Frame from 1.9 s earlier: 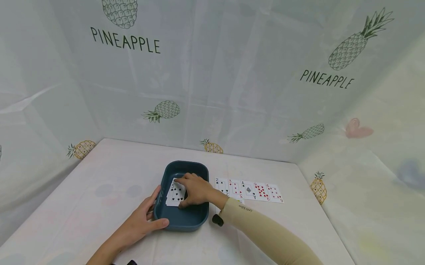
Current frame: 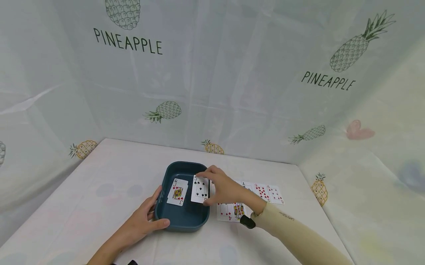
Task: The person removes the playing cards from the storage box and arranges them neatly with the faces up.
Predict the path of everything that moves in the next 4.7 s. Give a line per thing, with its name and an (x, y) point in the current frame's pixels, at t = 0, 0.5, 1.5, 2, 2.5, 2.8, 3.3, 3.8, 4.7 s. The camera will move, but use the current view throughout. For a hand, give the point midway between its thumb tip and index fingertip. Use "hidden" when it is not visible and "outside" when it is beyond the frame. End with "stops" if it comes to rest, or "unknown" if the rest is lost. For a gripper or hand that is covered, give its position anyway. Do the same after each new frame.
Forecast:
five of spades card: (200, 189) (237, 200) (258, 213) (257, 213) (256, 213) (255, 210) stops
right hand: (199, 192) (235, 202) (257, 216) (256, 217) (256, 217) (254, 209) (228, 192) (197, 185) (176, 189)

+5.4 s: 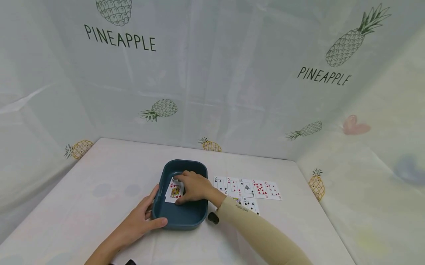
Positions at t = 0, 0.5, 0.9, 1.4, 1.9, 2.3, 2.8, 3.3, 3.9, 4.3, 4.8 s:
jack of hearts card: (175, 191) (175, 189) (175, 189) (175, 182) (201, 183) (233, 191) (262, 202) (269, 211) (267, 210) stops
right hand: (174, 192) (173, 191) (172, 191) (174, 184) (200, 184) (233, 193) (263, 205) (270, 215) (268, 215) (267, 214) (263, 203)

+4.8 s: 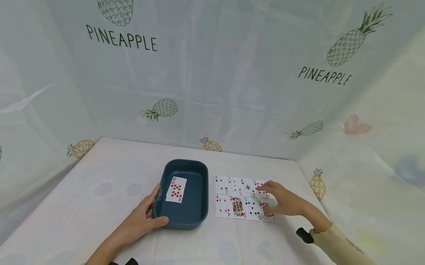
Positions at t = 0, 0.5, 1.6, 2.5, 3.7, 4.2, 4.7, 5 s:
right hand: (263, 203) (238, 185) (180, 191) stops

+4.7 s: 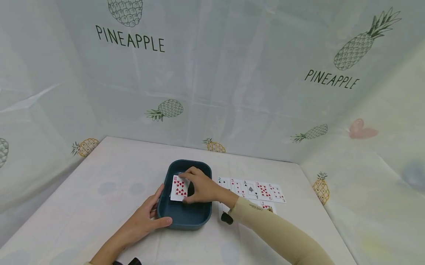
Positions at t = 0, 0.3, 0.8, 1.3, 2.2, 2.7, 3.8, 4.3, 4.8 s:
ten of hearts card: (179, 188) (181, 189) (190, 193) (208, 197) (257, 202) (286, 212) (288, 215) stops
right hand: (179, 191) (181, 192) (190, 195) (207, 199) (259, 206) (288, 214) (288, 221) (283, 210) (255, 188)

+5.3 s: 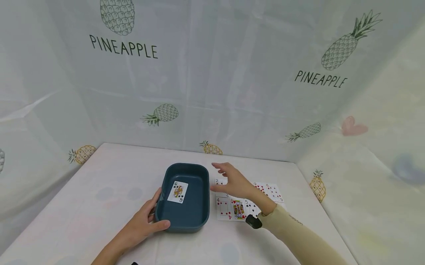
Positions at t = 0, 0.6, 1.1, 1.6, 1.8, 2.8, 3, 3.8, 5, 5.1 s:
queen of spades card: (178, 192) (178, 192) (177, 192) (177, 191) (178, 191) (178, 194) (177, 193) (178, 190) (223, 190) (230, 191)
right hand: (212, 178) (184, 188) (177, 192) (177, 194) (177, 194) (177, 195) (176, 195) (176, 192) (223, 192) (230, 194)

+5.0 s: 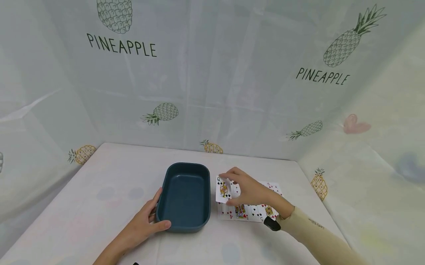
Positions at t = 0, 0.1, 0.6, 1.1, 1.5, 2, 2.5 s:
queen of spades card: (224, 189) (230, 191) (264, 194) (291, 202) (302, 208) (300, 212) (298, 213)
right hand: (224, 192) (231, 193) (266, 198) (293, 206) (303, 213) (300, 217) (299, 219)

